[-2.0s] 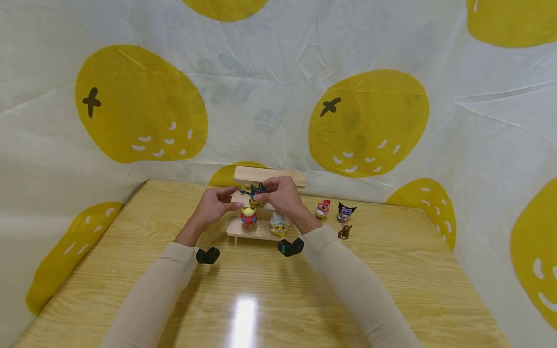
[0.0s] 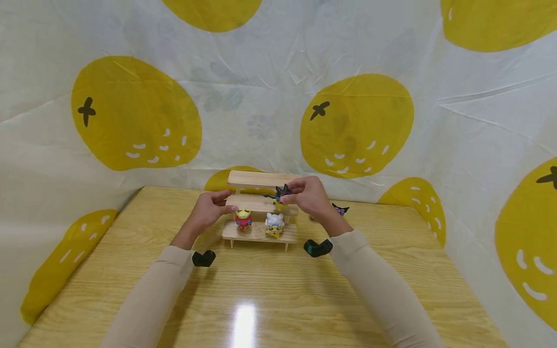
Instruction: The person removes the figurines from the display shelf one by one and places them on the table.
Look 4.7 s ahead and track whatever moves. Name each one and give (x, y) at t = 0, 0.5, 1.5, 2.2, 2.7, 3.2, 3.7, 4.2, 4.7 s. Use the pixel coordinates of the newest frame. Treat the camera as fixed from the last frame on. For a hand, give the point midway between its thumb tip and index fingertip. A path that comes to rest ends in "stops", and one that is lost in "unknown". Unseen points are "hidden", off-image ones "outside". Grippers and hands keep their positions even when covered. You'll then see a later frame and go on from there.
yellow figurine with dark blue pointed-ear hood: (280, 196) (287, 197) (302, 200) (311, 202) (315, 205) (317, 208) (319, 209) stops
right hand: (288, 194) (295, 195) (310, 198) (319, 199) (323, 201) (327, 204) (328, 206) (329, 208) (330, 210)

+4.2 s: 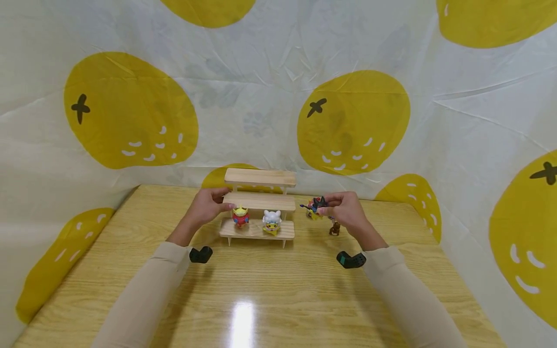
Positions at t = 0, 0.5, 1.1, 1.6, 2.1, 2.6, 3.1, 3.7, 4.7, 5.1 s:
yellow figurine with dark blue pointed-ear hood: (316, 208) (315, 209) (315, 211) (315, 212) (315, 215) (315, 215) stops
right hand: (326, 205) (326, 207) (325, 210) (325, 211) (324, 214) (323, 215) stops

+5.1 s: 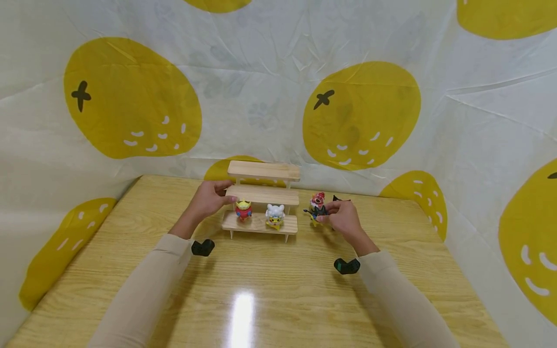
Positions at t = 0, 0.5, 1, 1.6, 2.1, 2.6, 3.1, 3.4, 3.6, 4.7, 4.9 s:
right hand: (325, 214) (325, 215) (325, 215) (325, 216) (324, 216) (325, 217) (324, 218) (326, 217) (328, 215) (300, 218) (289, 217)

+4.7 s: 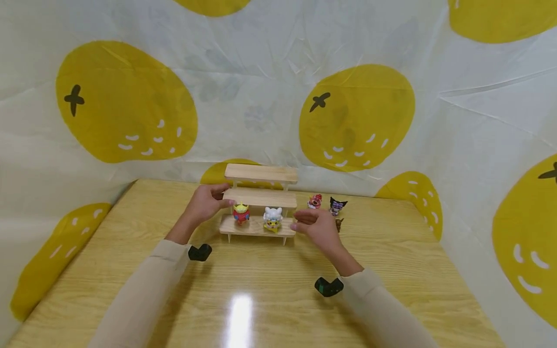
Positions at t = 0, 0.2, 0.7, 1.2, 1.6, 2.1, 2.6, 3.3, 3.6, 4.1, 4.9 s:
yellow figurine with fluffy white hood: (272, 219) (272, 219) (272, 219) (273, 220) (279, 221) (288, 223) (297, 223) (306, 223) (309, 225) (313, 226) (321, 227)
right hand: (297, 220) (287, 219) (276, 216) (277, 219) (282, 221) (291, 223) (302, 223) (310, 223) (313, 224) (318, 226) (326, 226)

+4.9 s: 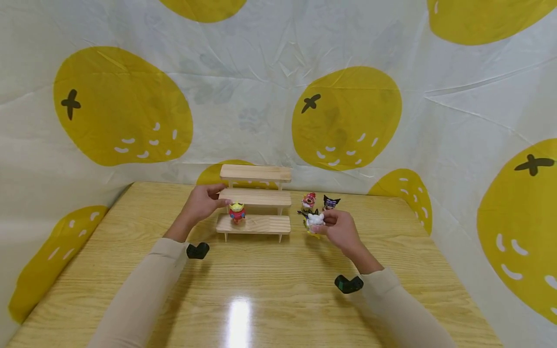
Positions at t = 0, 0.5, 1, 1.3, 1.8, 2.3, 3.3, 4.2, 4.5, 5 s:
yellow figurine with fluffy white hood: (315, 224) (320, 225) (323, 227) (323, 227) (324, 228) (326, 229) (330, 230) stops
right hand: (320, 223) (325, 224) (327, 227) (328, 226) (330, 227) (333, 228) (338, 229) stops

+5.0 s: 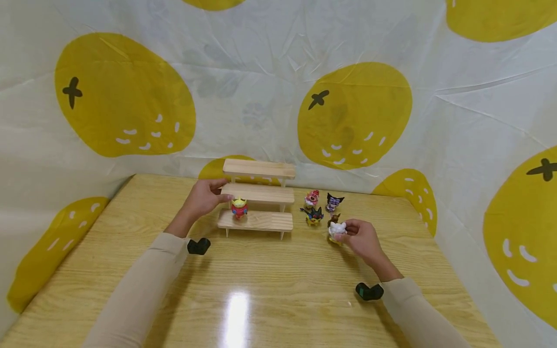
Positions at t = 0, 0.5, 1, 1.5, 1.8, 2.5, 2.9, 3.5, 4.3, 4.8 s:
right hand: (343, 232) (343, 232) (344, 231) (350, 219) (343, 213) (298, 217) (279, 215) (262, 213) (243, 208) (242, 208)

